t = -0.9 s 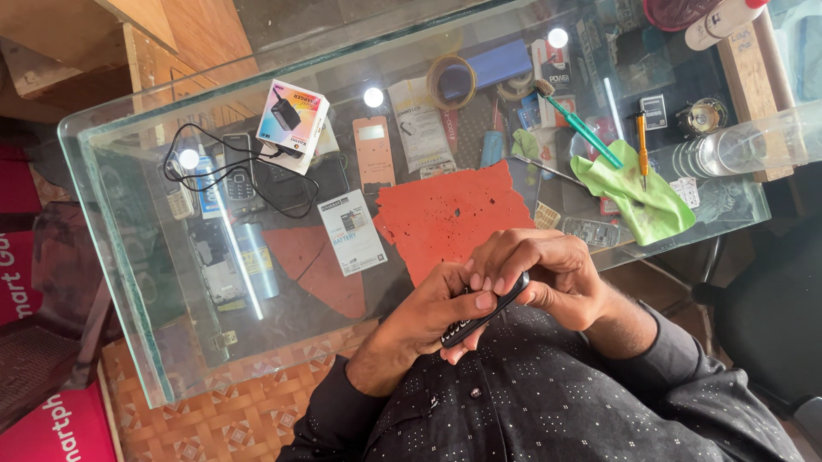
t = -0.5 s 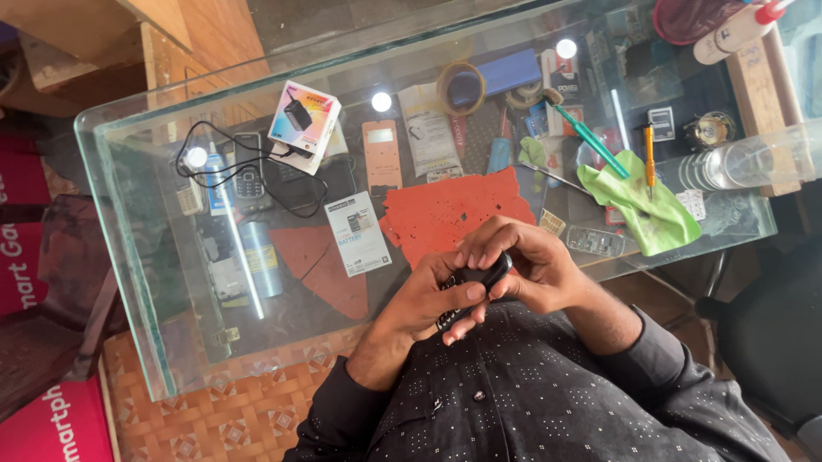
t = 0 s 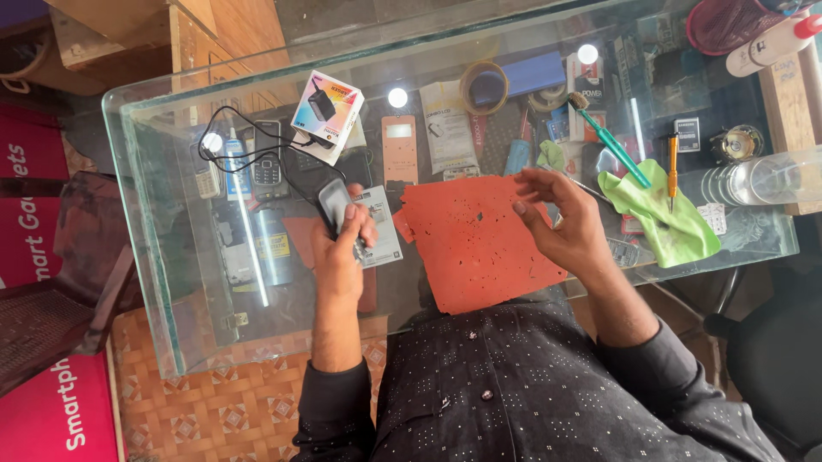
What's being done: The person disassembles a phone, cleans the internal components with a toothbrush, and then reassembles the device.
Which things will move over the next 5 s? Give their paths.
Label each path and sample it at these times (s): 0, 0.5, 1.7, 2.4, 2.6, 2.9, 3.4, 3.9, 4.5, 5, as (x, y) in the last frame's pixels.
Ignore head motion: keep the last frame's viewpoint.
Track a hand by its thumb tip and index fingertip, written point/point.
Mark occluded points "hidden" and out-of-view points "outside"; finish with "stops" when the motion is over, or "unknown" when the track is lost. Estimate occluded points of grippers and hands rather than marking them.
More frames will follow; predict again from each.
black keypad phone: (340, 216) (324, 188) (463, 221) (424, 256) (384, 303) (316, 363) (195, 386) (135, 326) (97, 278) (35, 274)
colourful white charger box: (327, 113) (327, 113) (327, 113) (327, 113) (327, 113) (327, 113) (339, 95) (279, 131) (272, 161) (248, 190)
black charger with cable: (317, 141) (317, 141) (317, 141) (317, 141) (317, 141) (317, 141) (331, 139) (257, 154) (221, 175) (180, 200)
left hand: (356, 209)/(359, 195) (355, 186)/(314, 176) (479, 238)/(471, 194) (442, 264)/(408, 227) (404, 307)/(367, 281) (334, 364)/(296, 342) (211, 391)/(179, 363) (150, 335)/(124, 297) (106, 292)/(93, 245) (40, 293)/(42, 238)
right hand: (517, 205)/(523, 172) (595, 179)/(595, 171) (541, 240)/(549, 221) (517, 213)/(523, 182) (463, 198)/(463, 165) (342, 153)/(323, 131) (333, 130)/(337, 130) (272, 153)/(257, 140) (231, 172)/(221, 164) (188, 225)/(171, 215)

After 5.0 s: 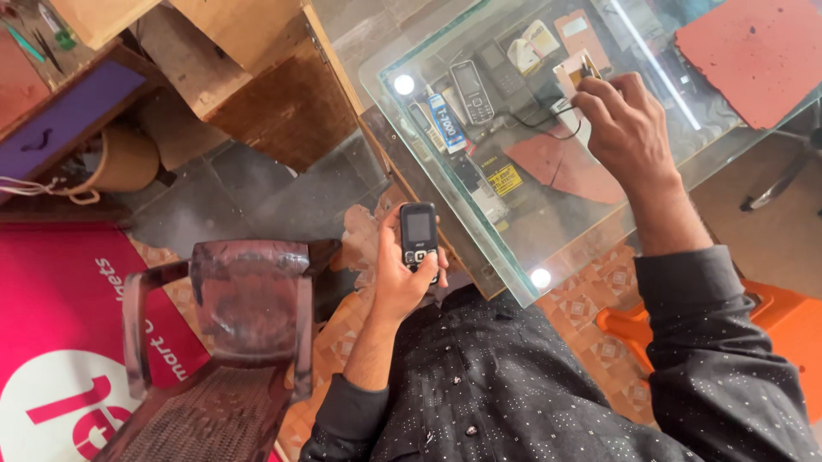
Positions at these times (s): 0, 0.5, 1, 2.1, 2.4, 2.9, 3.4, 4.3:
black keypad phone: (419, 240) (482, 180) (437, 217) (80, 179) outside outside outside outside
colourful white charger box: (579, 80) (611, 126) (611, 126) (611, 126) (611, 126) hidden hidden hidden
black charger with cable: (591, 77) (642, 44) (559, 190) (296, 210) (240, 80) outside hidden hidden
left hand: (435, 254)/(407, 205) (496, 198)/(477, 145) (452, 226)/(425, 183) (95, 157)/(84, 145) outside outside outside outside
right hand: (592, 106)/(578, 101) outside (532, 201)/(535, 151) (287, 221)/(283, 200) (231, 111)/(223, 77) outside outside outside

